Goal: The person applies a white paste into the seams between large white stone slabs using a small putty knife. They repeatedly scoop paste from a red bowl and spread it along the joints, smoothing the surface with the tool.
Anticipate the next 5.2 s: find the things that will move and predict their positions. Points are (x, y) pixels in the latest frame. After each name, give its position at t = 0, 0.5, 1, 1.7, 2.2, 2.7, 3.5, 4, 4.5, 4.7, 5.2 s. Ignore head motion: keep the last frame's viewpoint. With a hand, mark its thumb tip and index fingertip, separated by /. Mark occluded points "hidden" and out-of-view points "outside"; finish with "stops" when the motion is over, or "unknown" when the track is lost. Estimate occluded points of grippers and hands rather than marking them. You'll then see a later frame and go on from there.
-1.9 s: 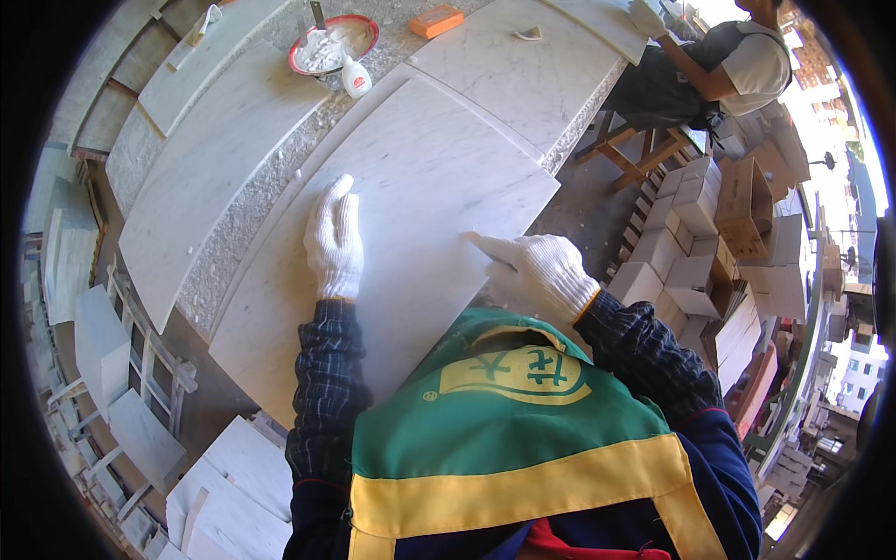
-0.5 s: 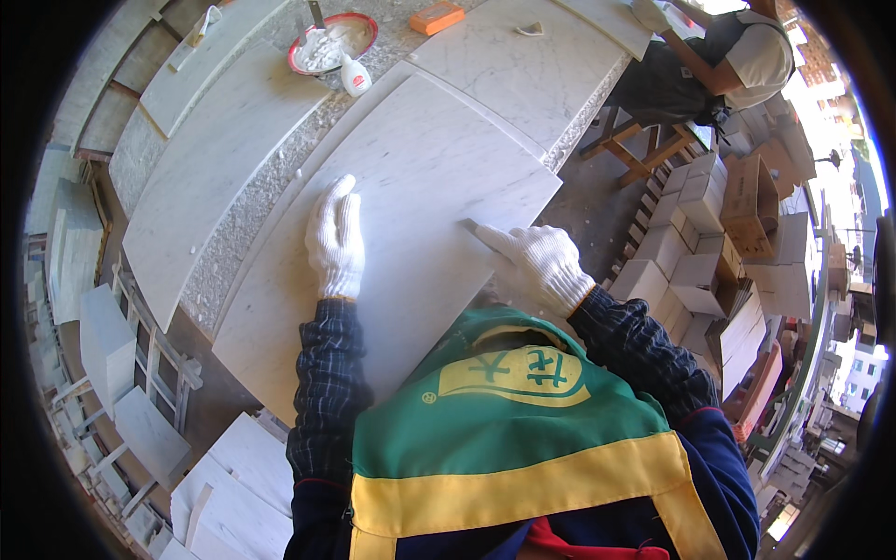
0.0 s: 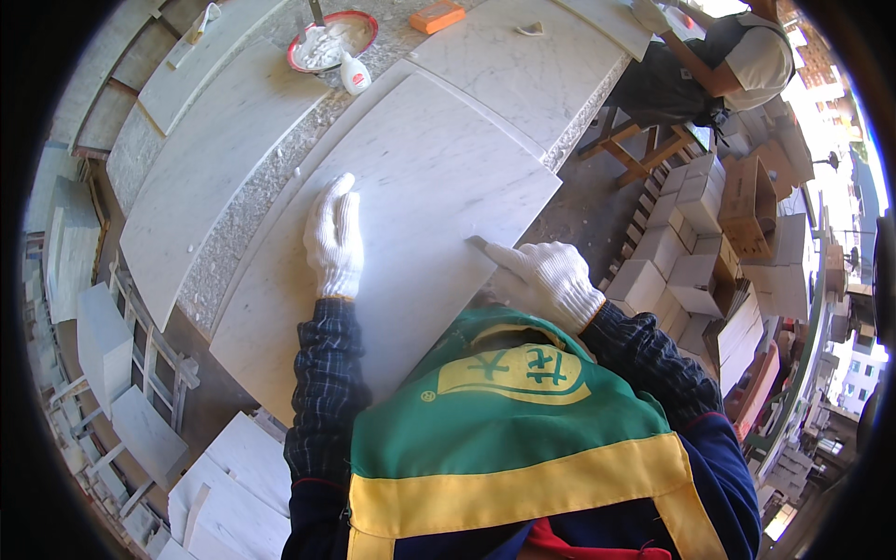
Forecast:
small metal scraper blade: (483, 246) (487, 251) (477, 230) (490, 239) (522, 247) (521, 255) (512, 261) stops
white glue bottle with red label: (354, 74) (354, 74) (354, 74) (354, 74) (347, 69) (420, 255) (436, 241) stops
left hand: (347, 195)/(345, 181) (347, 196)/(345, 182) (343, 196)/(342, 180) (360, 125)/(319, 104) (368, 77)/(342, 88) (416, 271)/(413, 245) (426, 258)/(422, 245) stops
right hand: (502, 272)/(495, 245) (503, 279)/(499, 254) (499, 261)/(488, 230) (507, 271)/(506, 249) (538, 277)/(531, 262) (536, 284)/(531, 257) (528, 292)/(526, 265) (527, 292)/(524, 265) unknown

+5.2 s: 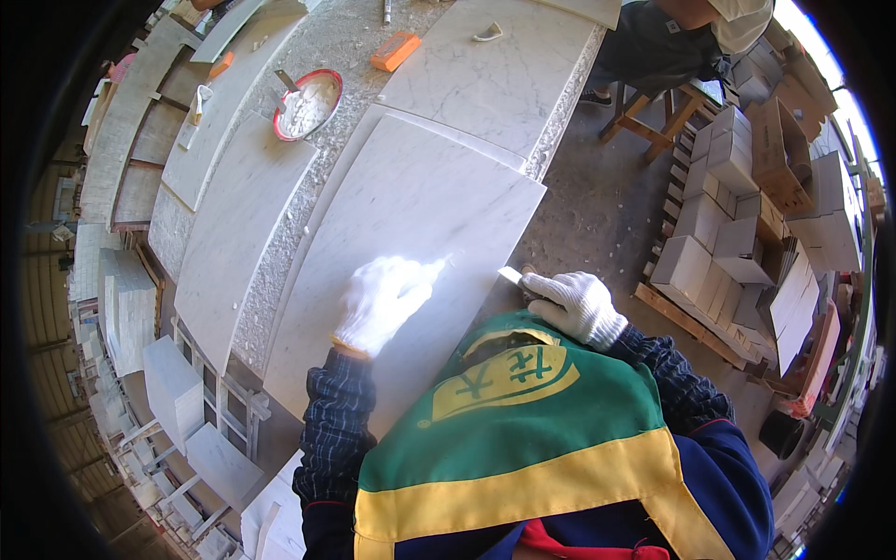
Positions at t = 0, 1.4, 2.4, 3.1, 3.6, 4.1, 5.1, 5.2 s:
small metal scraper blade: (515, 277) (522, 277) (535, 278) (537, 273) (542, 283) (570, 306) (595, 263) (594, 262)
white glue bottle with red label: (423, 276) (376, 227) (337, 137) (333, 131) stops
left hand: (426, 290)/(421, 278) (378, 234)/(375, 219) (341, 146)/(337, 147) (467, 302)/(435, 230) (487, 266)/(450, 202) (480, 253)/(456, 195) (480, 235)/(441, 197) (493, 234)/(453, 194)
right hand: (535, 308)/(527, 279) (539, 308)/(533, 282) (552, 305)/(547, 279) (556, 300)/(548, 278) (554, 315)/(551, 286) (575, 337)/(578, 308) (604, 290)/(605, 259) (604, 290)/(604, 259)

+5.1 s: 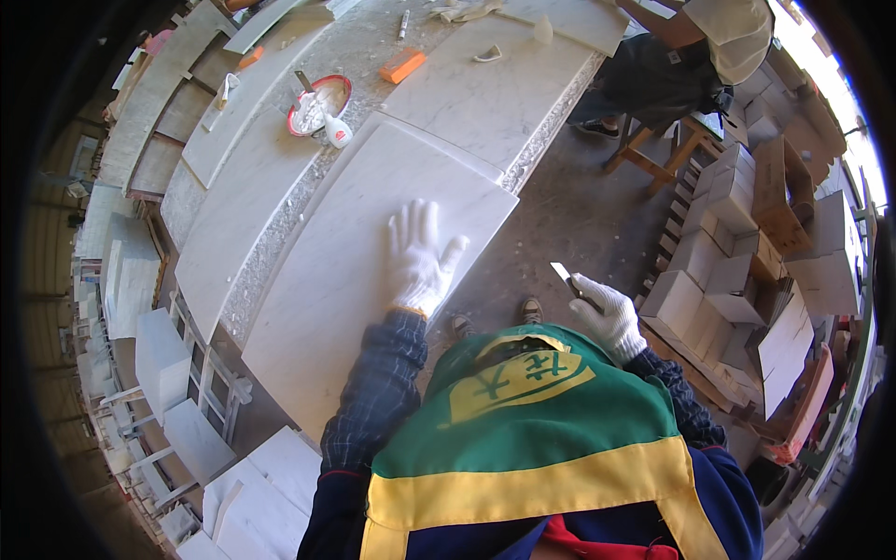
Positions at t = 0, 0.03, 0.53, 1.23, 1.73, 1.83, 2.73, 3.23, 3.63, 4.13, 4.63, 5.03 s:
small metal scraper blade: (567, 279) (566, 278) (590, 255) (542, 243) (441, 279) (443, 275) (455, 247) (446, 244) (435, 246) (424, 253) (579, 287) (528, 284)
left hand: (457, 240)/(425, 202) (468, 240)/(435, 200) (364, 275)/(327, 257) (301, 273)/(274, 269) (454, 286)/(450, 284) (446, 283)/(439, 277) (384, 236)/(369, 216) (385, 235)/(368, 216) (382, 234)/(368, 215) (382, 233)/(368, 215) (432, 274)/(423, 244) (418, 302)/(408, 275)
right hand: (573, 307)/(577, 276) (573, 307)/(577, 276) (593, 284)/(599, 255) (547, 274)/(551, 245) (469, 306)/(454, 281) (470, 293)/(454, 269) (463, 265)/(452, 238) (459, 265)/(443, 238) (446, 260)/(433, 241) (442, 266)/(431, 248) (577, 307)/(584, 279) (534, 304)/(531, 270)

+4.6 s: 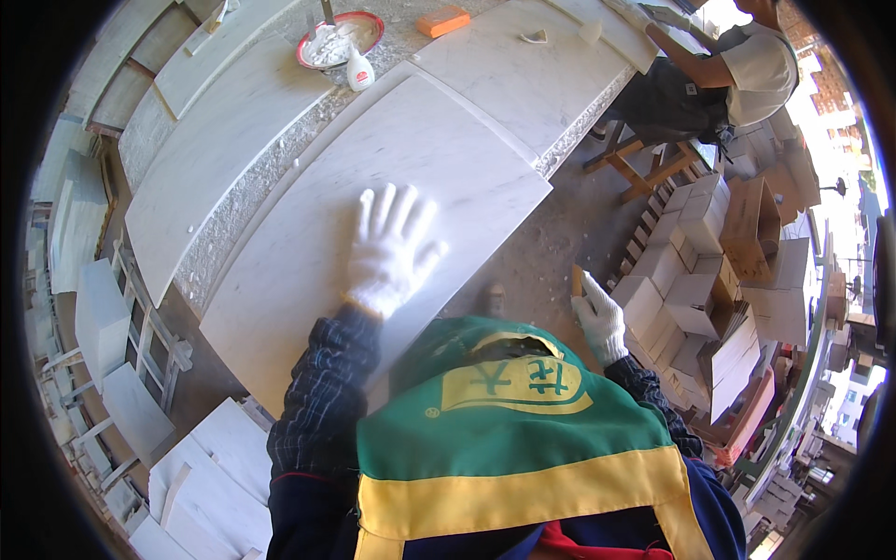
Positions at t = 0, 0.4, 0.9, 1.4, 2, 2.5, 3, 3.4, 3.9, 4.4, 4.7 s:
small metal scraper blade: (577, 281) (541, 273) (502, 275) (527, 276) (450, 270) (474, 229) (450, 251) (360, 323) (343, 333) stops
left hand: (444, 248)/(437, 214) (433, 279)/(427, 247) (437, 278)/(427, 240) (486, 319)/(490, 288) (420, 296)/(423, 280) (410, 313)/(409, 296) (398, 305)/(391, 274) (342, 312)/(354, 302) (327, 326)/(335, 312) stops
right hand: (574, 300)/(581, 274) (544, 294)/(547, 259) (518, 297)/(509, 264) (528, 302)/(524, 265) (466, 295)/(457, 258) (482, 250)/(480, 228) (460, 277)/(452, 246) (455, 316)/(435, 285) (532, 194)/(548, 156) (366, 269)/(354, 217) (485, 180)/(492, 141)

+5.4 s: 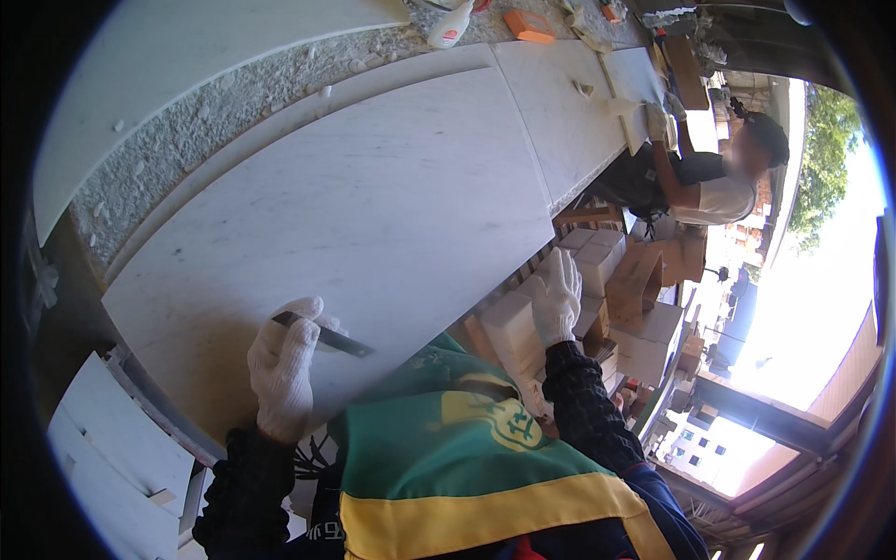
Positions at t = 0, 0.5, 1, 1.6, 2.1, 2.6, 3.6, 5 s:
small metal scraper blade: (328, 336) (324, 332) (316, 325) (276, 326) (301, 311) (313, 300) (310, 312) (301, 313)
small folded piece of sandpaper: (584, 88) (584, 88) (584, 88) (578, 83) (566, 169) (500, 216) (595, 162) (556, 163)
left hand: (305, 326)/(311, 305) (299, 321)/(306, 300) (286, 310)/(297, 293) (246, 313)/(254, 292) (273, 288)/(284, 271) (289, 279)/(304, 262) (285, 289)/(304, 271) (273, 292)/(289, 271)
right hand: (531, 284)/(554, 253) (517, 281)/(523, 253) (563, 248)/(580, 217) (576, 86)/(574, 78) (559, 175)/(559, 163) (494, 226)/(491, 221) (579, 169)/(584, 155) (546, 173)/(543, 165)

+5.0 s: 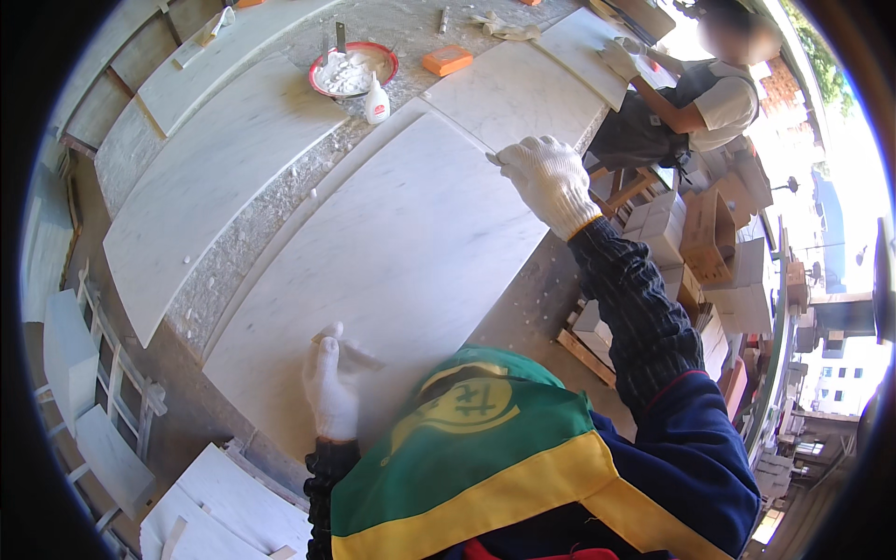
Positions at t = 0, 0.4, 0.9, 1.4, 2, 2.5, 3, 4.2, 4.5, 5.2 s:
small metal scraper blade: (351, 353) (353, 354) (354, 352) (358, 351) (355, 351) (356, 353) (355, 353) (305, 376) (300, 387) (286, 401)
small folded piece of sandpaper: (494, 160) (480, 191) (431, 156) (435, 162) (438, 180) (420, 268) (484, 334) (457, 352) (429, 373) (391, 210)
left hand: (325, 340)/(336, 324) (327, 341)/(339, 327) (329, 339)/(340, 324) (328, 339)/(342, 321) (330, 338)/(343, 322) (327, 341)/(341, 323) (325, 338)/(340, 321) (278, 365)/(293, 346) (274, 374)/(286, 357) (255, 385)/(264, 367)
right hand: (509, 171)/(506, 166) (502, 199)/(495, 198) (451, 161)/(454, 156) (458, 161)/(457, 152) (462, 178)/(458, 171) (439, 269)/(435, 267) (497, 350)/(489, 339) (465, 358)/(453, 349) (435, 377)/(423, 368) (395, 225)/(396, 235)

